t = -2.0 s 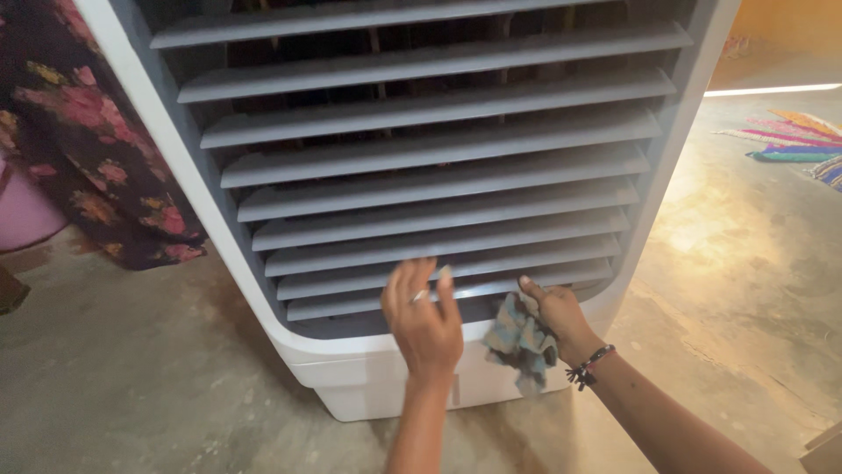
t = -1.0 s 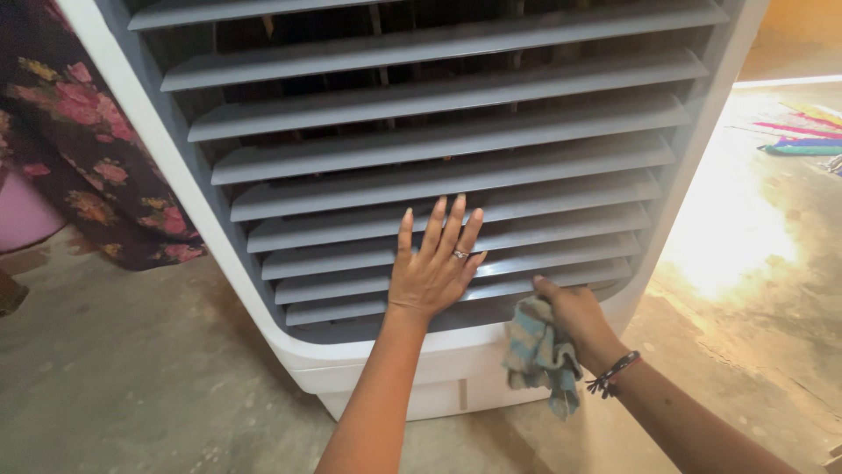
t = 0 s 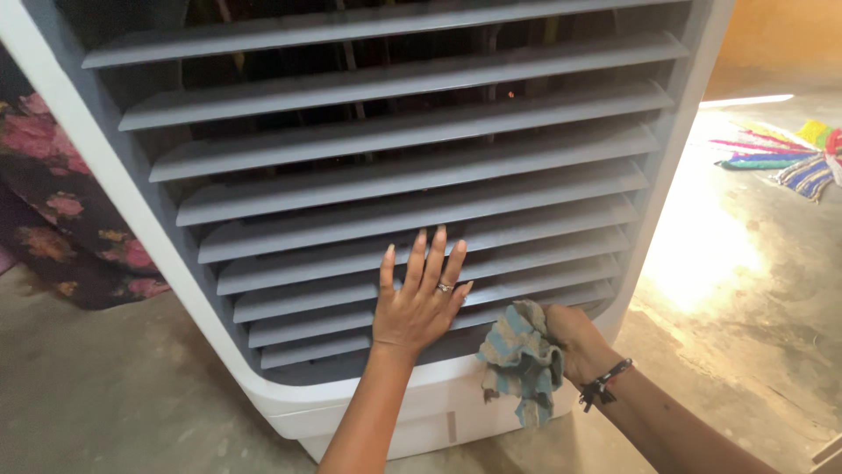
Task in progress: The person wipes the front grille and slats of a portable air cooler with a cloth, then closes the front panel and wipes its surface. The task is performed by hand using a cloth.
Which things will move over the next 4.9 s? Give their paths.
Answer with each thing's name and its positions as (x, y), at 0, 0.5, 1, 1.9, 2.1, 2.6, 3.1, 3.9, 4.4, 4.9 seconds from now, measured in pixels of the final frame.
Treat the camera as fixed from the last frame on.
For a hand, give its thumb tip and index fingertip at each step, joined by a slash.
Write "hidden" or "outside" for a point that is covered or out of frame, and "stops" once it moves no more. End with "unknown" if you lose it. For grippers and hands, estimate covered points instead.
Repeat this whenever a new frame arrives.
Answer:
blue and beige striped cloth: (522, 359) (513, 348) (514, 356) (515, 365) (516, 368) (532, 376) (537, 383) (506, 314) (509, 317) (494, 325)
lower set of linked grey cooler slats: (424, 266) (416, 264) (422, 262) (417, 258) (421, 265) (423, 267) (427, 275) (431, 275) (434, 290) (432, 299)
left hand: (468, 282)/(461, 241) (467, 270)/(460, 228) (473, 276)/(457, 233) (476, 277)/(455, 236) (478, 278)/(455, 238) (481, 288)/(463, 241) (470, 226)/(441, 176) (473, 229)/(446, 183) (468, 246)/(444, 202) (468, 271)/(447, 227)
right hand: (529, 306)/(512, 311) (527, 291)/(514, 299) (525, 302)/(512, 314) (523, 304)/(518, 327) (524, 304)/(514, 328) (520, 306)/(517, 336) (516, 312)/(525, 338) (491, 291)/(515, 287) (492, 289)/(511, 259) (496, 320)/(491, 279)

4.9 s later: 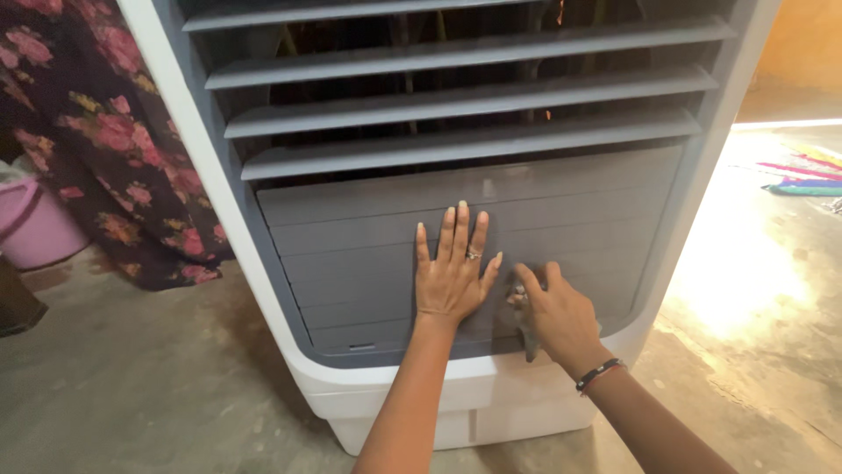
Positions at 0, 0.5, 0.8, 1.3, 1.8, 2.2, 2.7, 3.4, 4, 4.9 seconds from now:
blue and beige striped cloth: (522, 309) (520, 308) (524, 313) (523, 255) (529, 266) (526, 249) (526, 247) (538, 243) (534, 193) (540, 218)
upper set of linked grey cooler slats: (467, 79) (467, 79) (467, 79) (465, 73) (475, 63) (472, 46) (483, 36) (484, 43) (480, 50) (495, 33)
left hand: (500, 257)/(483, 213) (508, 210)/(486, 156) (510, 175)/(490, 118) (501, 182)/(481, 130) (516, 119)/(479, 38) outside (485, 2)/outside (325, 164)/(349, 183) (342, 154)/(363, 168) (348, 155)/(372, 186)
right hand: (524, 305)/(522, 266) (517, 300)/(519, 274) (511, 291)/(520, 262) (514, 187)/(541, 130) (519, 198)/(545, 138) (522, 177)/(563, 103) (519, 170)/(538, 107) (601, 160)/(584, 185) (560, 128)/(557, 134) (576, 139)/(570, 162)

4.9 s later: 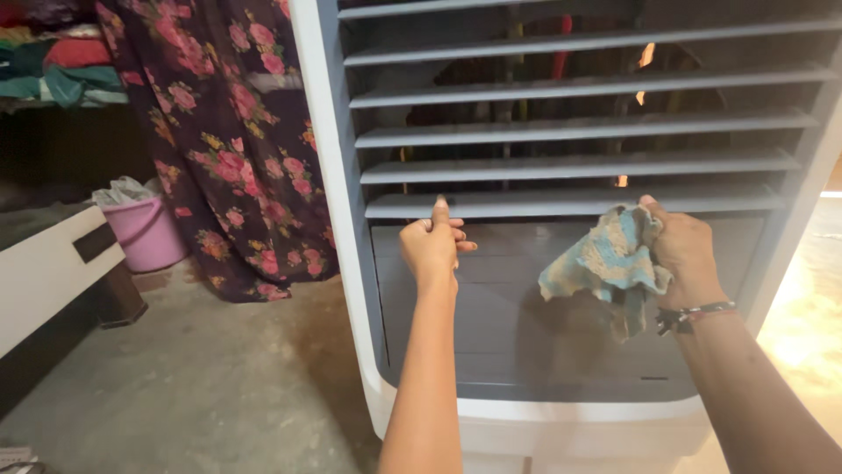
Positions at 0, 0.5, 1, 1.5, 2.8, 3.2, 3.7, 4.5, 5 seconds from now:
blue and beige striped cloth: (609, 266) (612, 248) (621, 234) (613, 258) (605, 273) (610, 275) (622, 281) (592, 273) (609, 280)
left hand: (440, 198)/(458, 225) (434, 192)/(449, 209) (438, 186)/(449, 193) (437, 190)/(447, 208) (437, 195)/(462, 232) (441, 181)/(437, 210) (554, 193)/(561, 124) (550, 193)/(565, 139) (548, 186)/(562, 133)
right hand: (648, 197)/(641, 217) (638, 191)/(628, 198) (638, 170)/(632, 174) (644, 192)/(636, 216) (640, 196)/(622, 220) (639, 194)/(623, 223) (630, 197)/(630, 236) (612, 193)/(609, 228) (621, 196)/(624, 240)

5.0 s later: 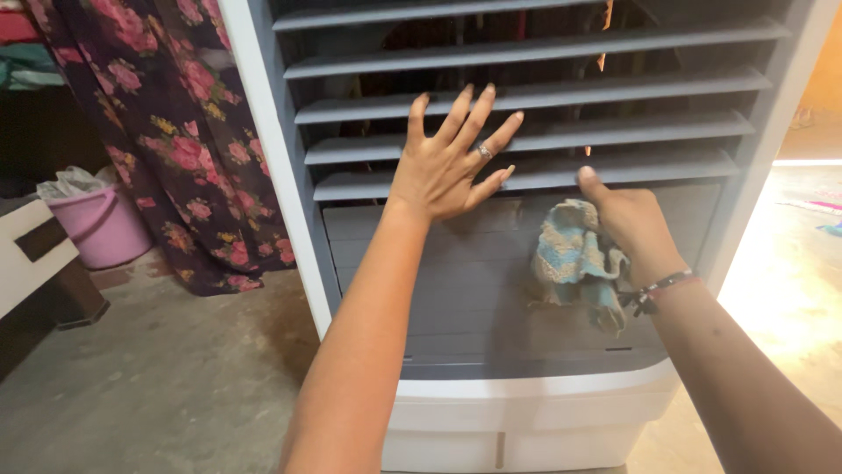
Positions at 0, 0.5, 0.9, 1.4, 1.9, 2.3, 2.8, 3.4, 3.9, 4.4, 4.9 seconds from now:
blue and beige striped cloth: (576, 261) (683, 183) (709, 105) outside outside (797, 42) (820, 66) outside (751, 33) (742, 90) (654, 51)
left hand: (510, 167)/(521, 110) (510, 118)/(510, 60) outside outside/(404, 2) outside/(411, 3) (279, 10)/(275, 32) (279, 28)/(276, 40) outside/(302, 17) (476, 21)/(473, 30) (531, 45)/(463, 62) (473, 135)/(438, 72)
right hand: (586, 174)/(590, 219) (669, 103)/(703, 109) outside outside outside outside outside outside outside (630, 35)/outside outside

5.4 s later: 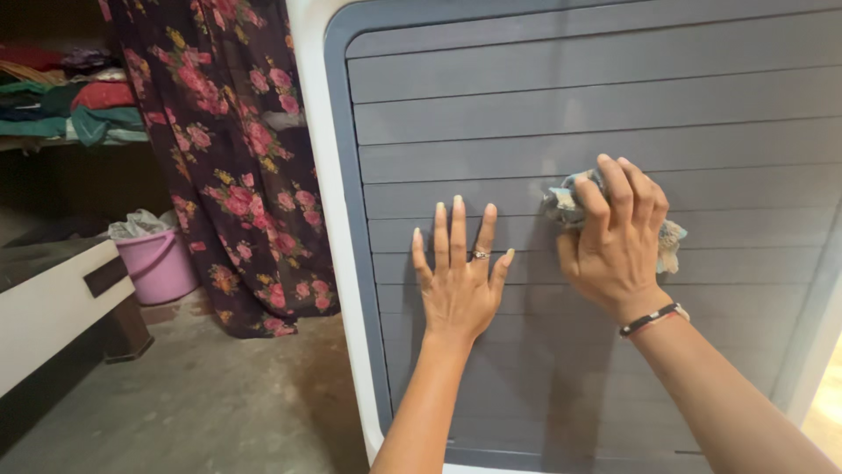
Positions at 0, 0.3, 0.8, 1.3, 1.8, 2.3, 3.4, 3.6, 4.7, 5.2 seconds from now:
blue and beige striped cloth: (599, 211) (573, 208) (543, 152) (452, 89) (522, 52) (395, 40) (758, 92) (720, 81) (391, 36) (496, 8)
left hand: (507, 252)/(488, 208) (551, 239)/(527, 187) (516, 164)/(509, 138) (411, 189)/(366, 146) (464, 229)/(378, 157) (464, 239)/(410, 182) (473, 225)/(396, 166) (474, 228)/(400, 172) (483, 232)/(411, 174) (555, 214)/(485, 145)
right hand: (572, 223)/(579, 176) (576, 200)/(595, 171) (512, 236)/(521, 191) (445, 136)/(434, 87) (491, 120)/(498, 64) (392, 107)/(376, 36) (714, 111)/(781, 66) (658, 91)/(724, 51) (374, 93)/(369, 44) (470, 62)/(467, 18)

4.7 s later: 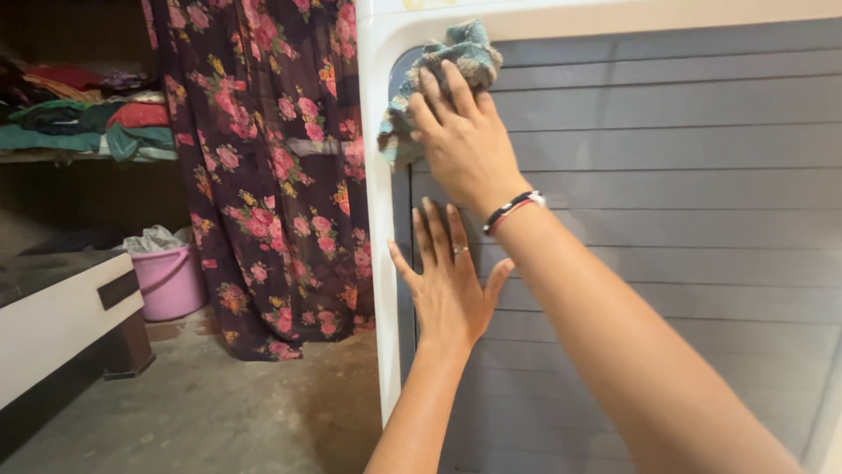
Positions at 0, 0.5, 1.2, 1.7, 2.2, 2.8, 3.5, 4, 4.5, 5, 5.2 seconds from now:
blue and beige striped cloth: (437, 86) (534, 69) (735, 64) (440, 76) (417, 164) (414, 223) (406, 235) (404, 128) (402, 242) (431, 288) (413, 207)
left hand: (511, 264)/(447, 207) (581, 250)/(518, 185) (592, 253)/(539, 184) (448, 251)/(410, 211) (424, 278)/(386, 248) (418, 301)/(387, 262) (362, 305)/(335, 277) (394, 302)/(381, 274) (380, 302)/(344, 276) (368, 306)/(353, 273) (359, 309)/(348, 277)
right hand: (417, 133)/(417, 91) (508, 112)/(507, 75) (675, 85)/(725, 39) (417, 127)/(413, 74) (414, 222)/(390, 196) (418, 286)/(386, 254) (397, 291)/(375, 255) (389, 159)/(382, 125) (395, 277)/(386, 233) (421, 326)/(401, 295) (417, 241)/(395, 212)

